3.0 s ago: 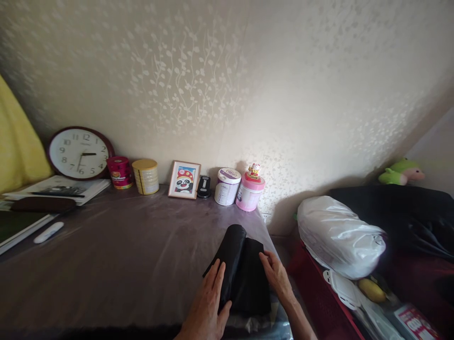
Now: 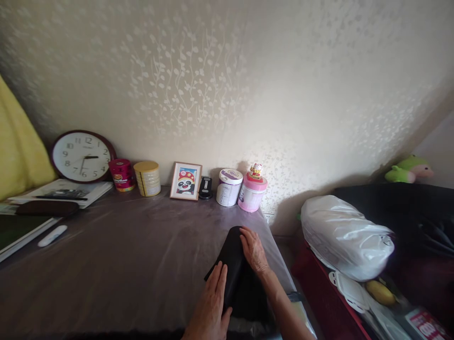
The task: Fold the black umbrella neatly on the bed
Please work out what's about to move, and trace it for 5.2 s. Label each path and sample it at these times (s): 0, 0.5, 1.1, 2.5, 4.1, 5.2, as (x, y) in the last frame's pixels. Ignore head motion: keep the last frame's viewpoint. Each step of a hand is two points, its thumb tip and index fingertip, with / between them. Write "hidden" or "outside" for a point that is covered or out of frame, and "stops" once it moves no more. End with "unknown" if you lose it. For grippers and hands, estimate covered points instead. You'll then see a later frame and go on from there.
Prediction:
left hand: (222, 308)/(227, 266) (215, 313)/(223, 265) (214, 317)/(221, 267) (224, 297)/(228, 269) (210, 310)/(217, 264) (210, 309)/(212, 264)
right hand: (243, 237)/(238, 231) (263, 251)/(260, 253) (252, 242)/(248, 250) (222, 245)/(217, 247) unknown

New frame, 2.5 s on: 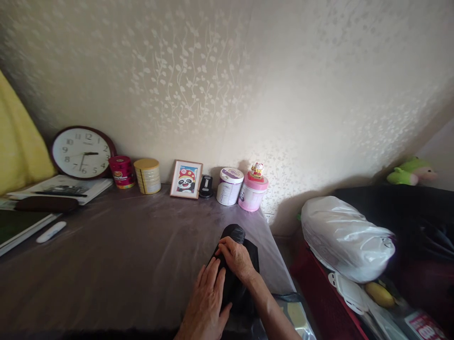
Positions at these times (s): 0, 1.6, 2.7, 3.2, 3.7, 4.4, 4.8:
black folding umbrella: (230, 270) (232, 268) (226, 266) (223, 269) (223, 261) (223, 264) (227, 263)
left hand: (223, 297)/(228, 268) (209, 310)/(217, 263) (210, 308)/(212, 263) (207, 303)/(212, 257) (209, 299)/(215, 266) stops

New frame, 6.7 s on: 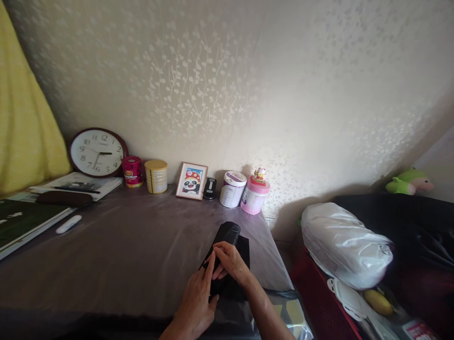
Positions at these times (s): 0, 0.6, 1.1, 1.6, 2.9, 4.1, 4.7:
left hand: (212, 293)/(211, 253) (210, 293)/(209, 263) (210, 293)/(208, 263) (211, 292)/(209, 262) (211, 291)/(209, 261) (207, 296)/(211, 262) (215, 288)/(218, 264)
right hand: (214, 249)/(211, 249) (220, 246)/(215, 245) (225, 230)/(218, 229) (253, 234)/(249, 235) (234, 238)/(233, 235) (239, 236)/(233, 238) (224, 233)/(235, 234)

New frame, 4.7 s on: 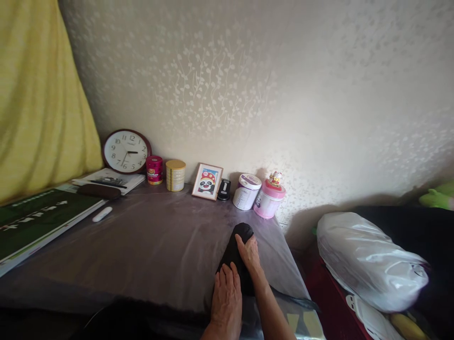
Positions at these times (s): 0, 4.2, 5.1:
black folding umbrella: (236, 258) (253, 256) (251, 254)
left hand: (230, 290)/(232, 266) (253, 298)/(248, 256) (235, 307)/(239, 255)
right hand: (239, 236)/(248, 237) (261, 237)/(248, 243) (256, 239)/(248, 243)

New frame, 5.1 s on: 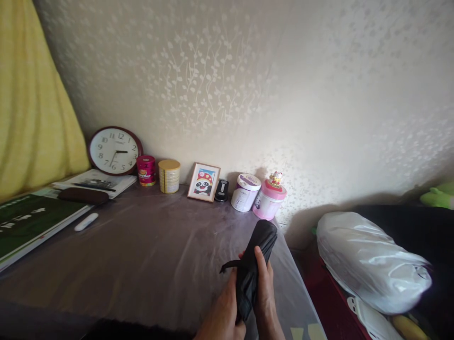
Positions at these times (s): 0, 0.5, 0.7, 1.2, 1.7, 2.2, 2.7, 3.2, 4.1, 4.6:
black folding umbrella: (253, 264) (251, 267) (250, 261) (246, 265) (237, 269) (234, 270) (236, 270) (237, 275) (231, 280) (236, 278)
left hand: (236, 326)/(239, 265) (236, 323)/(238, 262) (225, 319)/(237, 268) (247, 290)/(241, 270) (233, 301)/(230, 266) (231, 302)/(231, 265) (225, 305)/(236, 271) (224, 304)/(232, 274) (217, 330)/(226, 276) (209, 332)/(230, 276)
right hand: (257, 249)/(248, 252) (257, 249)/(246, 252) (251, 251)/(249, 250) (251, 250)/(247, 250) (244, 258)/(242, 252) (239, 280)/(234, 273) (250, 276)/(249, 280) (234, 263)/(234, 270) (234, 268)/(228, 259) (261, 271)/(256, 268)

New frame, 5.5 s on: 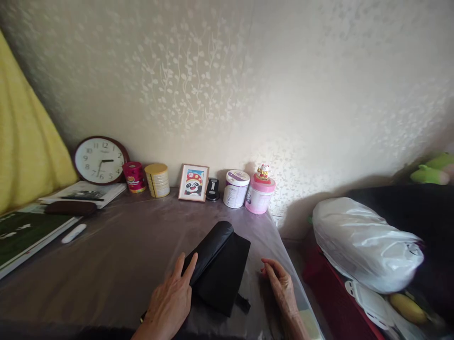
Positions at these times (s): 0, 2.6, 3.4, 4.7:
black folding umbrella: (211, 262) (233, 273) (243, 285) (244, 286)
left hand: (180, 285)/(196, 255) (217, 310)/(222, 300) (210, 327)/(226, 280) (224, 314)/(228, 292)
right hand: (266, 264)/(262, 262) (266, 289)/(273, 300) (262, 259)/(253, 247) (234, 245)/(230, 244)

